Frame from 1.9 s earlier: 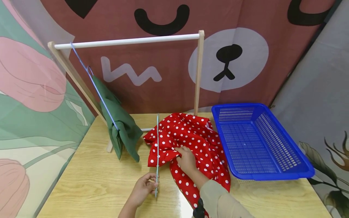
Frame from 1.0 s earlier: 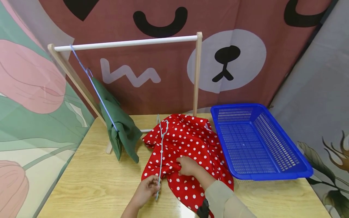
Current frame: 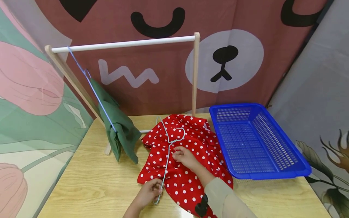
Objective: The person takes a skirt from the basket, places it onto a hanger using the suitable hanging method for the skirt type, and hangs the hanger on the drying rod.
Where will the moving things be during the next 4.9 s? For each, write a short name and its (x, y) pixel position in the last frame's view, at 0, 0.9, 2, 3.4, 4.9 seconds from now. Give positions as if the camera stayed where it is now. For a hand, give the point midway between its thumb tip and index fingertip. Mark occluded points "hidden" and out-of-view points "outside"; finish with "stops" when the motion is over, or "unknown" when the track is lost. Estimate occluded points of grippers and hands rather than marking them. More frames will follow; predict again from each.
red polka-dot skirt: (188, 159) (188, 160) (188, 162) (184, 163) (180, 162)
light blue wire hanger: (168, 152) (169, 153) (169, 154) (177, 154) (185, 151)
left hand: (164, 189) (156, 175) (158, 155) (152, 149) (144, 147)
right hand: (174, 153) (172, 147) (170, 147) (179, 145) (188, 142)

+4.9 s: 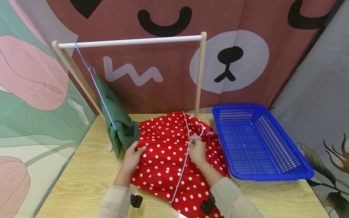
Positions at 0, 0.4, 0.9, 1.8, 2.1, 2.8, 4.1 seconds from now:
light blue wire hanger: (188, 150) (187, 150) (185, 150) (183, 148) (183, 146) (181, 145) (174, 138)
left hand: (146, 145) (145, 148) (147, 154) (159, 166) (174, 170) (181, 175) (176, 162)
right hand: (190, 141) (190, 139) (187, 137) (185, 133) (185, 132) (184, 130) (191, 118)

